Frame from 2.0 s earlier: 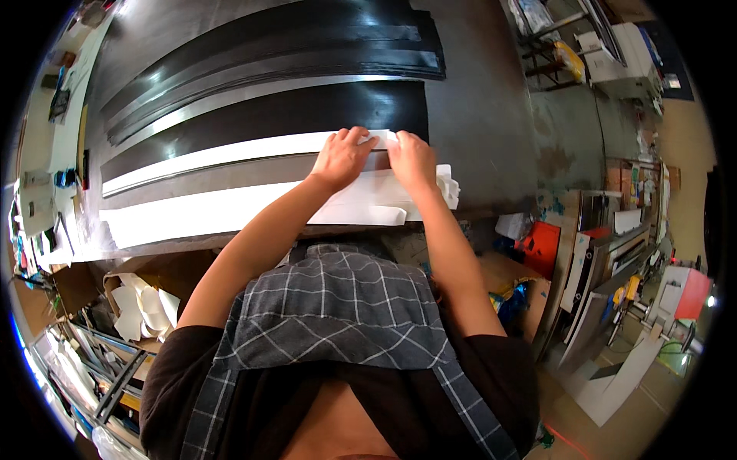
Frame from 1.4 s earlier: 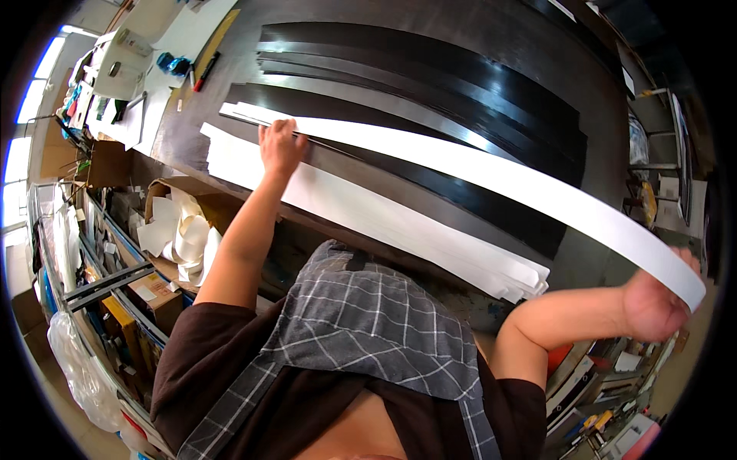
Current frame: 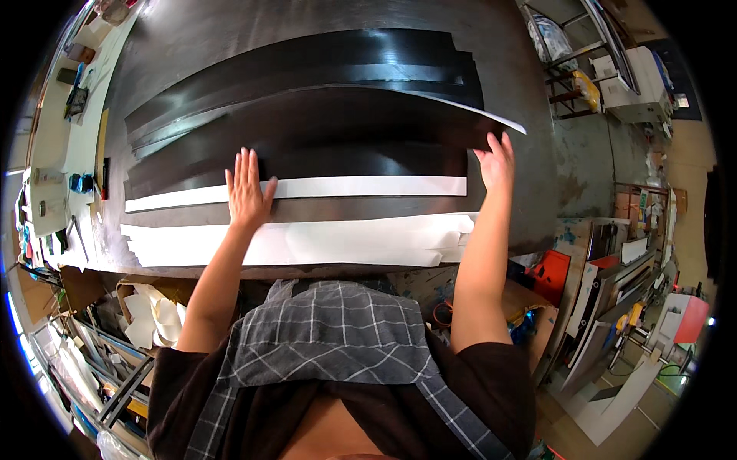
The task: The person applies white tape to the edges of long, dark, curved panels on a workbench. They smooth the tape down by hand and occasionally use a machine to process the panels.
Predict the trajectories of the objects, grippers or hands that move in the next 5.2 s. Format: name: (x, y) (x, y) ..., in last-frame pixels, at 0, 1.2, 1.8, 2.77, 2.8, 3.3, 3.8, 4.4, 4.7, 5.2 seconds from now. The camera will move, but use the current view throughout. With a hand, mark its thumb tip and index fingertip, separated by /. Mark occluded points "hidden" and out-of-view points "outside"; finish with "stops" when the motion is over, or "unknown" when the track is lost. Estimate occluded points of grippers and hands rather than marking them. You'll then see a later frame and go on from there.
long glossy black panel: (305, 120) (301, 72) (301, 72) (301, 72) (301, 72) (301, 72) (301, 72) (301, 72) hidden hidden
long white backing strip: (297, 187) (312, 185) (308, 185) (226, 245) (197, 250) (193, 186) (279, 237) (315, 236) (315, 236) hidden
long glossy black panel: (305, 164) (305, 164) (305, 164) (305, 164) (305, 164) (305, 164) (305, 164) (310, 160) (313, 91) (370, 58)
left hand: (272, 179)/(252, 151) (409, 195)/(416, 181) (409, 195)/(416, 179) (280, 201)/(269, 185) (264, 201)/(252, 186) (136, 204)/(135, 199) (143, 248)/(130, 231) (299, 213)/(284, 180) (310, 149)/(294, 120) (359, 119)/(346, 96)
right hand: (491, 135)/(492, 125) (460, 180)/(464, 178) (463, 174)/(465, 175) (428, 118)/(409, 114) (468, 118)/(433, 107) (623, 176)/(618, 194) (465, 208)/(479, 205) (467, 169)/(467, 169) (477, 111)/(472, 108) (515, 189)/(514, 192)

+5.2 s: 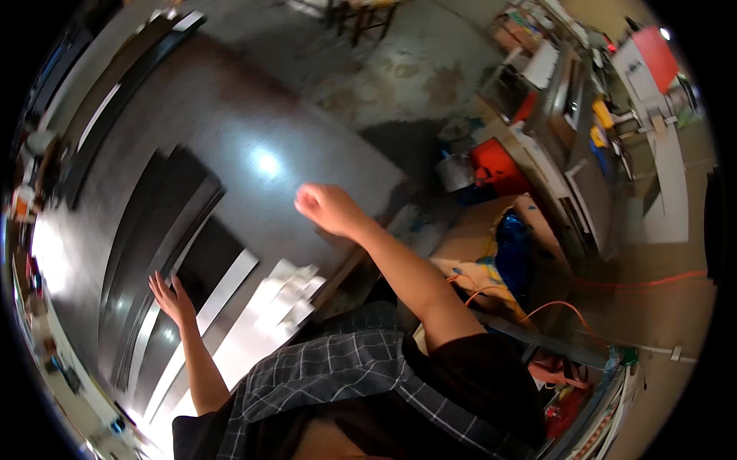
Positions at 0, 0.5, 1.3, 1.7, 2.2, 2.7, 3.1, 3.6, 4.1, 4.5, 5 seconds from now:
long black bar: hidden (573, 89) (573, 89) (573, 89) (573, 89) (573, 89) (565, 91) (552, 87) (547, 89) (547, 89) hidden
large white paper sheet: hidden (580, 112) (580, 112) (580, 112) (580, 112) (580, 112) (580, 112) (580, 112) (578, 116) (575, 119) (554, 91)
left hand: (175, 277)/(158, 271) (380, 127)/(378, 108) (466, 8)/(468, 7) (406, 28)/(401, 27) (462, 13)/(460, 12) (554, 51)/(556, 54) (574, 83)/(574, 85) (565, 74)/(564, 73) (578, 90)/(586, 100) (582, 93)/(584, 98) (554, 54)/(557, 58)
right hand: (298, 206)/(306, 204) (516, 159)/(514, 159) (583, 53)/(591, 52) (600, 59)/(612, 57) (622, 56)/(627, 55) (622, 55)/(627, 59) (565, 88)/(575, 100) (550, 86)/(561, 97) (564, 123)/(576, 129) (570, 125)/(572, 129) (538, 83)/(543, 89)

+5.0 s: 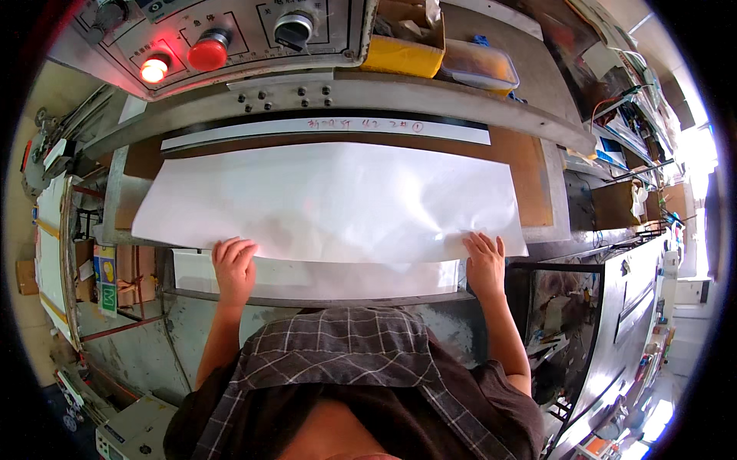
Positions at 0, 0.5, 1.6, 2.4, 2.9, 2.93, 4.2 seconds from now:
large white paper sheet: (334, 204) (320, 150) stops
stack of black panels with white taped edge: (328, 124) (335, 126) (469, 268) (559, 401) (576, 403) (581, 405) (611, 369)
left hand: (246, 258)/(253, 246) (278, 135)/(272, 120) (273, 146)/(289, 143) (590, 369)/(589, 369) (567, 392)/(564, 391) (565, 393)/(560, 391) (537, 439)/(535, 437)
right hand: (472, 257)/(468, 242) (476, 127)/(486, 127) (542, 359)/(544, 342) outside/(455, 456) (528, 435)/(527, 434) (532, 432)/(531, 430) (553, 434)/(551, 430)

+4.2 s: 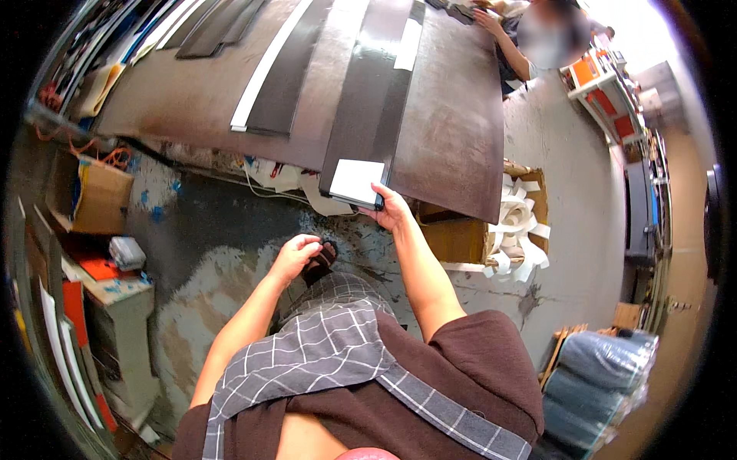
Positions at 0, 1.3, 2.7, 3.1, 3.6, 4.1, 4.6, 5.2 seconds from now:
large white paper sheet: (57, 345) (57, 345) (57, 345) (57, 345) (57, 345) (57, 345) (57, 345) (67, 358)
stack of black panels with white labels: (378, 80) (339, 166) (166, 402) (93, 391) (52, 365) (52, 339) (54, 331) (49, 333)
left hand: (316, 243)/(320, 240) (301, 323)/(303, 296) outside/(188, 455) (134, 447)/(133, 446) (79, 417)/(80, 417) (66, 378)/(68, 378) (64, 372)/(66, 370) (101, 428)/(104, 429)
right hand: (374, 182)/(366, 183) (339, 210)/(333, 213) (205, 265)/(198, 254) (81, 288)/(80, 284) (38, 292)/(37, 289) (40, 281)/(40, 281) (45, 279)/(46, 279) (60, 282)/(65, 282)

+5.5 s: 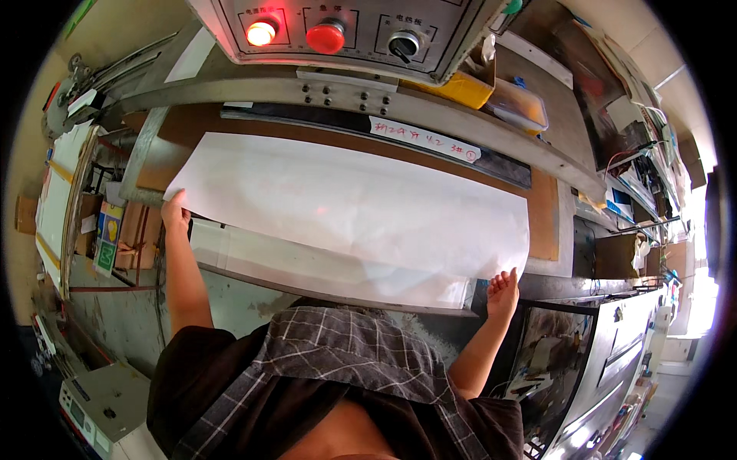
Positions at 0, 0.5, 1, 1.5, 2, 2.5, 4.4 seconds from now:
large white paper sheet: (351, 205) (356, 197) (360, 167) (359, 141) (381, 132) stops
left hand: (180, 189)/(179, 192) (188, 187)/(187, 189) (192, 160)/(191, 160) (216, 126)/(214, 126) (210, 154)/(202, 150) (315, 269)/(305, 278) (324, 261)/(316, 265)
right hand: (516, 270)/(504, 276) (510, 264)/(503, 264) (517, 241)/(514, 241) (510, 197)/(507, 196) (491, 228)/(485, 235) (419, 282)/(421, 295) outside

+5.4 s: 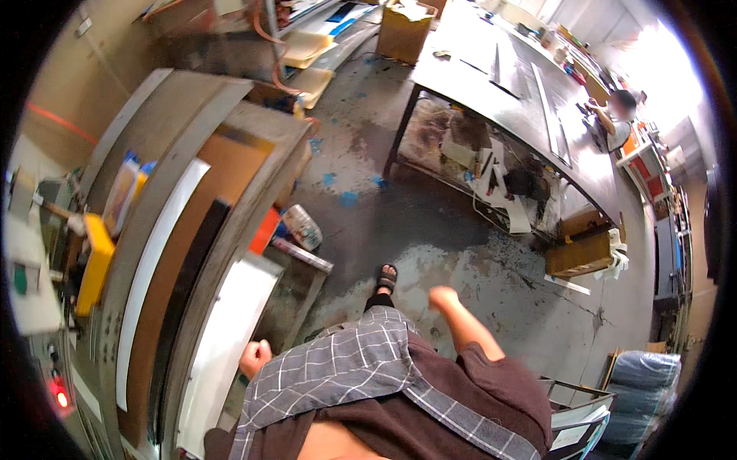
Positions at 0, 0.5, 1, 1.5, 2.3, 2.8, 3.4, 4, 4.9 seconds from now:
bundle of white backing strips: (449, 29) (449, 29) (449, 29) (449, 29) (450, 23) outside outside (430, 8) outside
left hand: (262, 343)/(261, 352) (403, 199)/(397, 203) (358, 89)/(356, 92) (352, 47)/(351, 49) (388, 13)/(388, 14) (443, 6)/(458, 2) outside (418, 17)/(416, 17) (462, 62)/(468, 67)
right hand: (429, 309)/(431, 305) (448, 266)/(452, 271) (416, 63)/(419, 65) (442, 44)/(457, 50) (441, 50)/(447, 49) (459, 2)/(465, 6) outside (440, 11)/(442, 15) (465, 73)/(467, 74)

